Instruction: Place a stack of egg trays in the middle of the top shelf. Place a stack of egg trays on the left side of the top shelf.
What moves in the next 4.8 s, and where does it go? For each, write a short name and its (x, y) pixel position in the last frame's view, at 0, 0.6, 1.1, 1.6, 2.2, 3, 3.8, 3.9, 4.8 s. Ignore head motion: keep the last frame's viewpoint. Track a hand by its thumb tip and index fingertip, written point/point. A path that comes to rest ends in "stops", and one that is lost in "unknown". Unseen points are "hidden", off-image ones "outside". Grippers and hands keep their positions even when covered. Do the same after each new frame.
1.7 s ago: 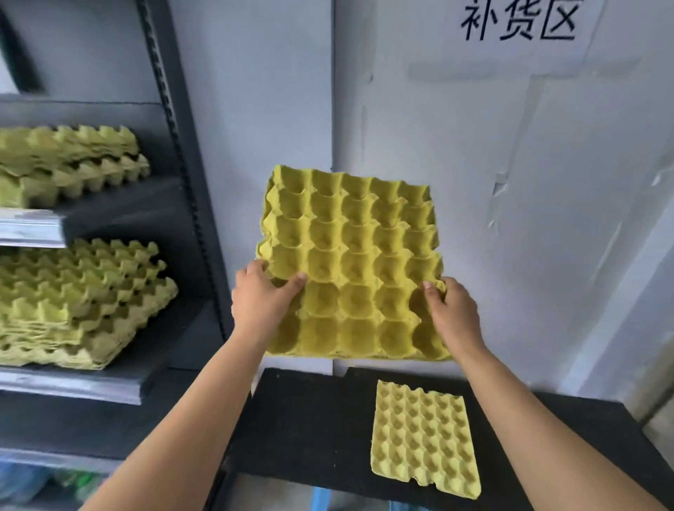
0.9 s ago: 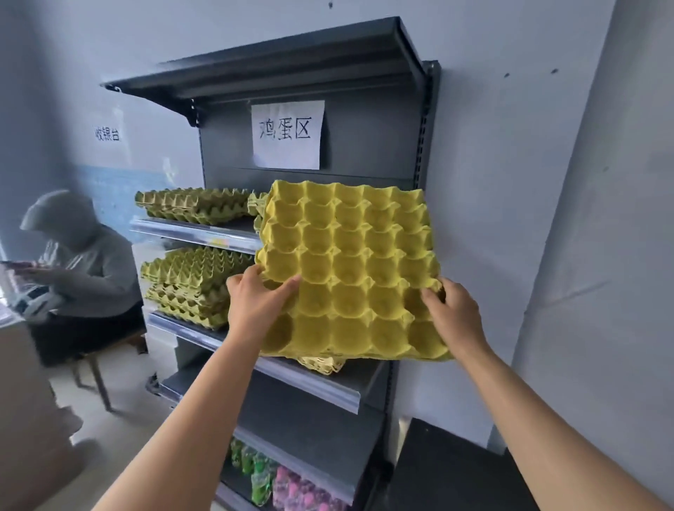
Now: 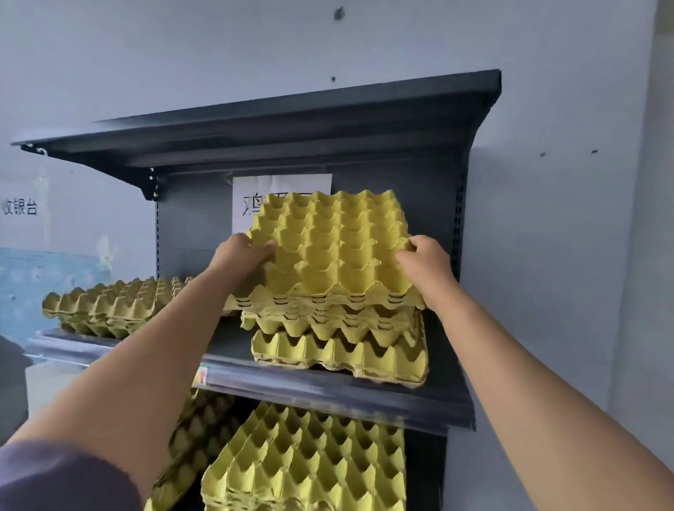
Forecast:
stack of yellow egg trays: (329, 249) (338, 278) (323, 277) stops
left hand: (279, 241)/(263, 259) (292, 247)/(280, 252) (359, 229)/(353, 229) outside outside outside outside outside outside
right hand: (397, 257)/(400, 261) (390, 255)/(396, 268) (431, 239)/(436, 231) outside outside outside outside outside outside

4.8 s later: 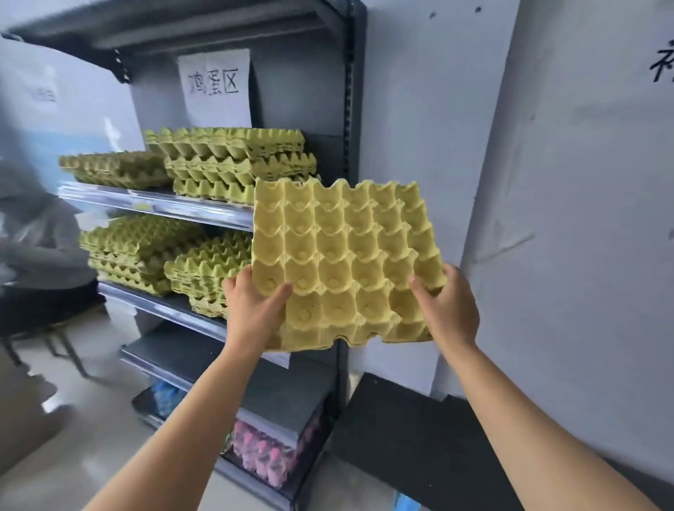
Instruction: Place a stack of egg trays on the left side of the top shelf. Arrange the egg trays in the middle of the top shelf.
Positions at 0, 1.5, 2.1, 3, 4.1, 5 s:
stack of pale yellow egg trays: (344, 263) (117, 154) (168, 147) (178, 160) (162, 163) (162, 163)
left hand: (290, 280)/(254, 265) (19, 152)/(5, 146) (76, 129)/(77, 132) (89, 136)/(102, 136) (107, 137)/(117, 134) (170, 140)/(174, 123)
right hand: (413, 272)/(442, 262) (102, 149)/(134, 149) (131, 133)/(146, 144) (115, 135)/(131, 133) (110, 135)/(123, 132) (207, 144)/(209, 121)

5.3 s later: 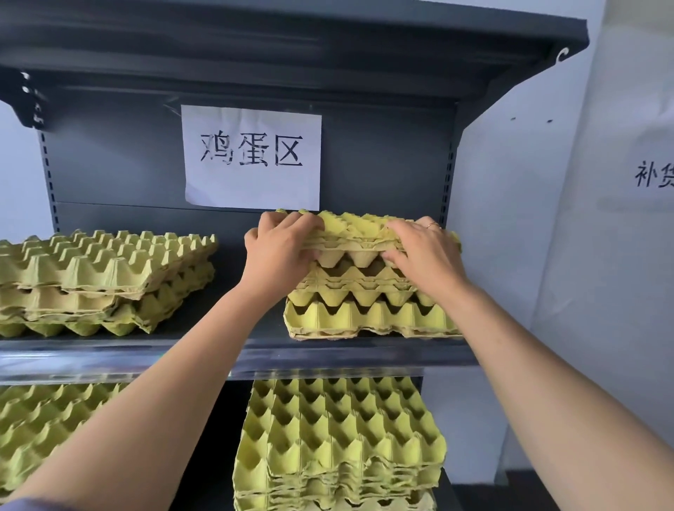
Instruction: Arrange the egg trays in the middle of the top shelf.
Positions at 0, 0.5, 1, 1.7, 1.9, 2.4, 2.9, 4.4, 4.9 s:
stack of yellow egg trays: (356, 234) (355, 246) (350, 250) (361, 248) (372, 240) (386, 252) (375, 251) (369, 245) (381, 256)
stack of yellow egg trays: (356, 283) (355, 280) (349, 283) (359, 281) (371, 275) (384, 285) (371, 283) (373, 309) (370, 310)
left hand: (316, 245)/(319, 221) (323, 266)/(321, 239) (294, 258)/(277, 230) (289, 247)/(280, 252) (301, 243)/(292, 246) (318, 248)/(305, 253) (325, 247)/(303, 251) (346, 280)/(339, 278) (324, 284)/(319, 255)
right hand: (380, 247)/(387, 221) (373, 272)/(382, 234) (385, 291)/(400, 237) (422, 249)/(436, 245) (441, 246)/(455, 244) (448, 266)/(478, 247) (426, 269)/(441, 246) (408, 311)/(416, 277) (406, 285)/(391, 241)

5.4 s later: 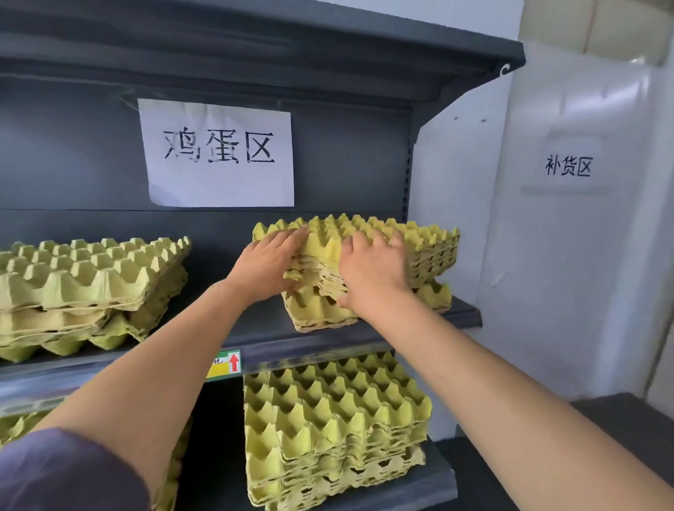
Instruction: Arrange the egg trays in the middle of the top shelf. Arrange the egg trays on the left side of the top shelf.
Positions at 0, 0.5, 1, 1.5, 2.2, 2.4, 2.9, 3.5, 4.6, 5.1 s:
stack of yellow egg trays: (356, 238) (354, 237) (357, 230) (351, 251) (354, 254) (354, 254) (364, 253) stops
stack of pale yellow egg trays: (79, 274) (79, 274) (79, 274) (79, 274) (79, 274) (79, 274) (79, 274) (31, 280) (27, 278) (18, 285)
stack of yellow egg trays: (337, 279) (354, 277) (366, 272) (359, 288) (361, 293) (359, 293) (371, 288) stops
stack of tan and yellow egg trays: (68, 323) (68, 323) (68, 323) (68, 323) (68, 323) (68, 323) (68, 323) (31, 326) (27, 327) (11, 331)
left hand: (302, 283)/(306, 222) (304, 267)/(309, 232) (356, 266)/(350, 228) (374, 279)/(362, 247) (380, 296)/(365, 253) (380, 293)/(365, 253) (234, 287)/(221, 277) outside outside outside
right hand: (342, 296)/(351, 231) (357, 298)/(361, 250) (420, 295)/(419, 239) (414, 290)/(407, 247) (415, 297)/(415, 256) (412, 292)/(414, 255) (271, 272)/(270, 254) (39, 306)/(45, 253) (6, 316)/(4, 267) outside

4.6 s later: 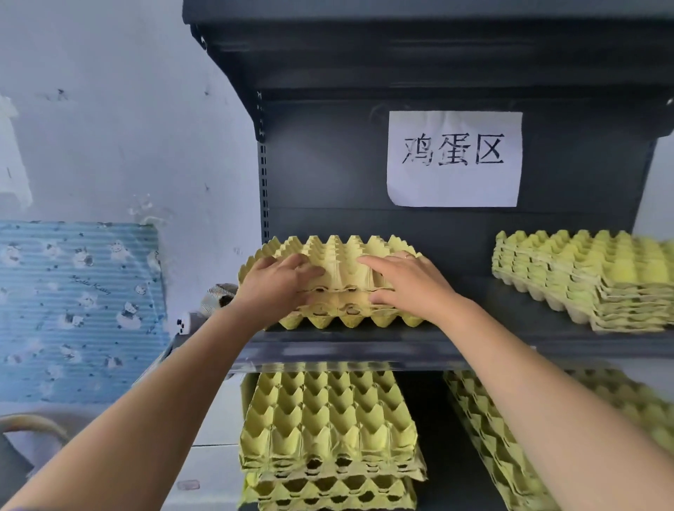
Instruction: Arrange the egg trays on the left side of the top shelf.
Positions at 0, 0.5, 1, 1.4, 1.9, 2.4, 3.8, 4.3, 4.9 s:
stack of pale yellow egg trays: (335, 263) (332, 268) (336, 267) (344, 239) (362, 258) (363, 263) (348, 250) (348, 267) (348, 268)
stack of tan and yellow egg trays: (337, 302) (330, 305) (332, 299) (345, 278) (372, 300) (357, 304) (355, 281) (356, 301) (359, 305)
left hand: (323, 293)/(325, 262) (306, 320)/(313, 254) (279, 303)/(282, 248) (319, 302)/(316, 237) (384, 323)/(373, 263) (272, 279)/(282, 236) (338, 285)/(329, 258) (352, 315)/(339, 261) (334, 322)/(343, 272)
right hand: (366, 293)/(356, 254) (343, 314)/(340, 243) (342, 292)/(328, 270) (391, 271)/(362, 236) (408, 298)/(399, 257) (316, 278)/(327, 236) (402, 284)/(399, 259) (390, 310)/(388, 264) (394, 317)/(390, 275)

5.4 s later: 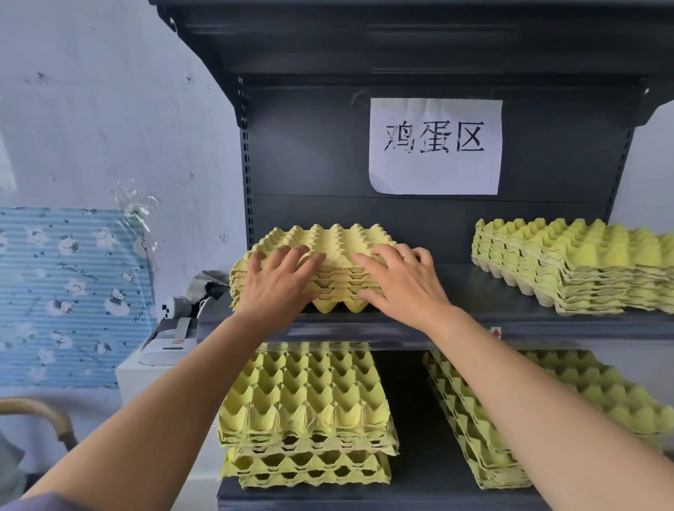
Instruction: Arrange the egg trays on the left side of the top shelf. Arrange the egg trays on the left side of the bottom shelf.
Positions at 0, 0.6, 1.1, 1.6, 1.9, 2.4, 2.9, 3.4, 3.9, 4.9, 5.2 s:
stack of yellow egg trays: (305, 395) (305, 395) (307, 388) (309, 385) (307, 382) (320, 387) (317, 388) (329, 389) (325, 388) (306, 379) (306, 380)
left hand: (313, 293)/(316, 252) (308, 375)/(303, 369) (259, 458)/(271, 411) (270, 431)/(281, 384) (252, 445)/(267, 392) (288, 462)/(296, 422) (230, 416)/(255, 388) (273, 426)/(285, 382) (317, 476)/(316, 440) (265, 433)/(274, 411) (271, 428)/(278, 410)
right hand: (360, 289)/(357, 250) (328, 373)/(329, 366) (326, 433)/(322, 391) (331, 427)/(324, 393) (329, 419)/(321, 385) (368, 432)/(351, 399) (304, 448)/(296, 411) (358, 445)/(344, 422) (404, 416)/(372, 403) (356, 416)/(342, 376) (352, 415)/(340, 376)

